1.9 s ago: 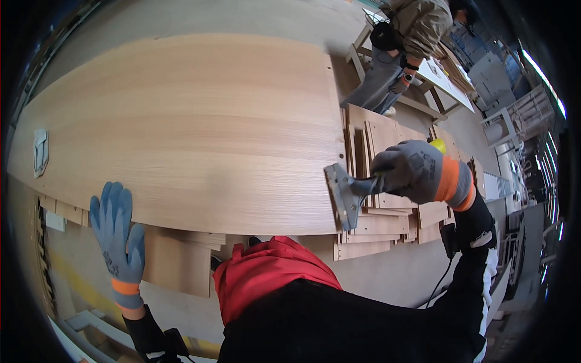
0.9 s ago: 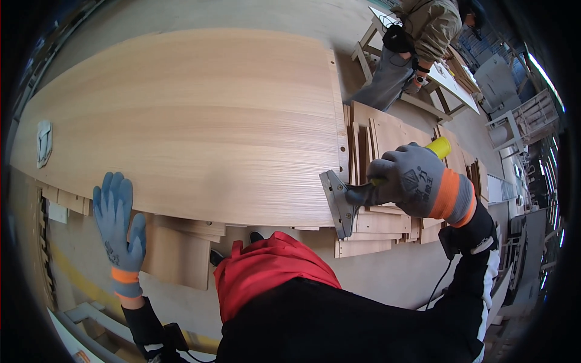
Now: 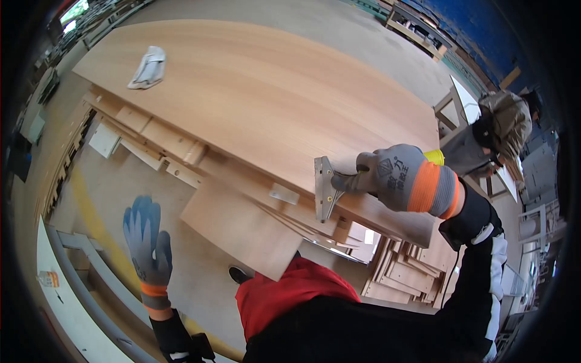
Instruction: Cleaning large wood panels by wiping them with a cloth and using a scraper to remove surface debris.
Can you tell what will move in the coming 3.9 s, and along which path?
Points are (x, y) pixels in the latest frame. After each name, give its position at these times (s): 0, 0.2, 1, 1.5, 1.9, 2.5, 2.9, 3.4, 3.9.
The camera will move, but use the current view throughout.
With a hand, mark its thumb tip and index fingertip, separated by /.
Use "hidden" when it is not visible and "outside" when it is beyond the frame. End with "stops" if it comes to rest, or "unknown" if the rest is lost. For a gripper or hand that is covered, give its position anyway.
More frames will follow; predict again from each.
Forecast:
metal scraper with yellow handle: (354, 182) (312, 156) (292, 149) (243, 135) (249, 134) (204, 116) (166, 100) (166, 94) (151, 85)
white wiping cloth: (149, 70) (149, 70) (149, 70) (149, 70) (159, 65) (186, 46) stops
left hand: (159, 231)/(155, 206) (128, 259)/(122, 241) (110, 229)/(109, 213) (117, 150)/(121, 133) (153, 81)/(158, 69) (126, 74)/(132, 60) (91, 161)/(92, 150) (84, 194)/(85, 188) (88, 191)/(90, 187)
right hand: (379, 182)/(338, 185) (340, 158)/(313, 155) (311, 158)/(289, 150) (264, 145)/(228, 132) (258, 146)/(256, 131) (208, 122)/(212, 114) (168, 102)/(160, 102) (168, 98)/(164, 98) (151, 89)/(150, 88)

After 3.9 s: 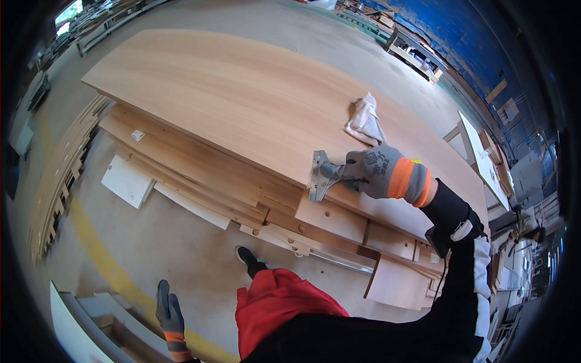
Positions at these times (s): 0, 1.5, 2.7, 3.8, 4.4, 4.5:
metal scraper with yellow handle: (343, 172) (200, 110) (148, 96) (114, 83) (104, 79) (104, 79)
left hand: (171, 296)/(165, 284) (149, 216)/(150, 210) (127, 174)/(130, 166) (113, 163)/(117, 159) stops
right hand: (354, 183)/(335, 173) (212, 115)/(189, 109) (150, 99)/(142, 98) (115, 83)/(109, 86) (104, 80)/(102, 82) (104, 80)/(103, 82)

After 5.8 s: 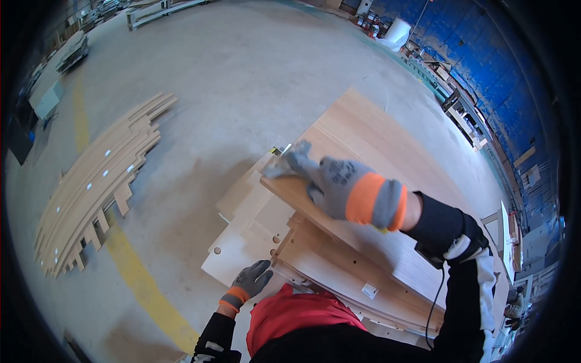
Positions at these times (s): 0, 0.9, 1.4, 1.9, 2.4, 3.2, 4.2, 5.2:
metal scraper with yellow handle: (307, 169) (369, 142) (470, 231) (452, 197) (408, 137) (360, 95) (276, 156) (223, 268)
left hand: (270, 273)/(268, 263) (236, 233)/(235, 223) (245, 141)/(249, 143) (255, 154)/(251, 147) (271, 149)/(268, 147) (274, 154)/(272, 154) (201, 274)/(203, 267) (238, 277)/(232, 281)
right hand: (313, 188)/(298, 161) (381, 161)/(368, 133) (474, 232)/(473, 223) (460, 200)/(455, 194) (420, 141)/(413, 139) (372, 97)/(363, 96) (281, 165)/(255, 174) (412, 177)/(413, 129)

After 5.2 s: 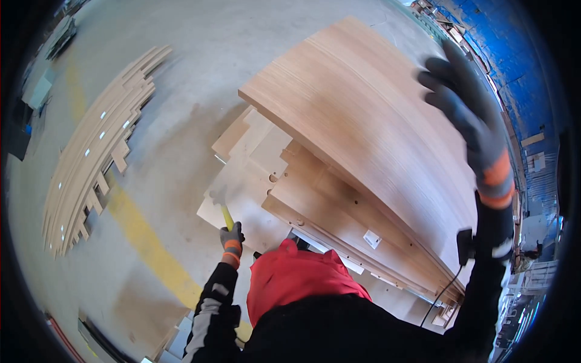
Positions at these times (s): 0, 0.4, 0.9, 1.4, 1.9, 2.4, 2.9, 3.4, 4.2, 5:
metal scraper with yellow handle: (224, 211) (245, 205) hidden hidden hidden (252, 209) stops
white wiping cloth: (499, 261) (499, 261) (499, 261) (494, 257) (436, 254) (476, 284) (451, 278) (460, 285) (262, 117) (433, 94)
left hand: (239, 220)/(234, 224) (260, 227)/(255, 222) (263, 194)/(267, 181) (279, 206)/(283, 185) (481, 229)/(489, 200) (456, 222)/(457, 203) (457, 261)/(455, 219) (410, 257)/(400, 228) (229, 211)/(225, 195) (265, 107)/(257, 88)
right hand: (435, 94)/(433, 48) (512, 209)/(520, 192) (487, 277)/(499, 275) (490, 260)/(493, 256) (435, 269)/(450, 258) (469, 287)/(478, 283) (454, 287)/(461, 269) (453, 299)/(464, 280) (284, 135)/(264, 99) (434, 96)/(436, 98)

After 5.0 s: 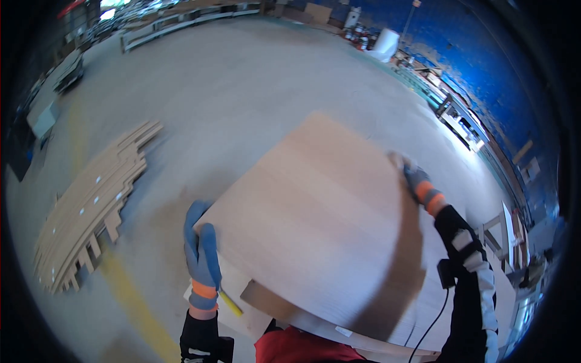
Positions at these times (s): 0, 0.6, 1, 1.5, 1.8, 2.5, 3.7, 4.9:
white wiping cloth: (399, 163) (256, 143) (290, 115) (272, 180) (293, 122) (377, 159) (441, 337) (496, 335)
left hand: (201, 231)/(195, 209) (201, 238)/(197, 215) (207, 234)/(198, 212) (193, 235)/(197, 212) (198, 234)/(194, 216) (262, 245)/(256, 210) unknown
right hand: (399, 166)/(402, 166) (258, 149)/(258, 132) (288, 120)/(292, 116) (284, 208)/(281, 165) (287, 123)/(296, 114) (375, 167)/(377, 158) (430, 348)/(449, 332) (493, 337)/(499, 332)

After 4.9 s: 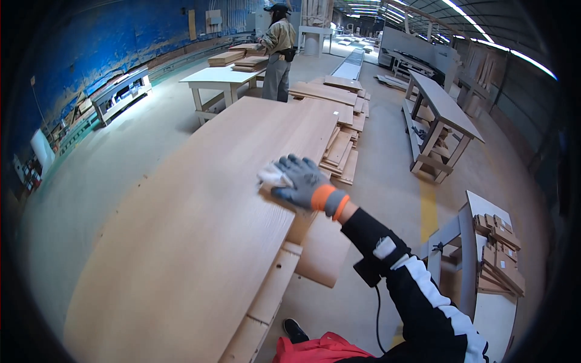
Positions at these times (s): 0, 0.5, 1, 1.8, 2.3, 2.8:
white wiping cloth: (275, 178) (304, 126) (327, 94) (115, 323) (266, 103) (360, 114)
right hand: (276, 192)/(277, 164) (304, 132)/(304, 119) (331, 88)/(331, 103) (126, 329)/(105, 316) (262, 104)/(264, 100) (359, 113)/(360, 120)

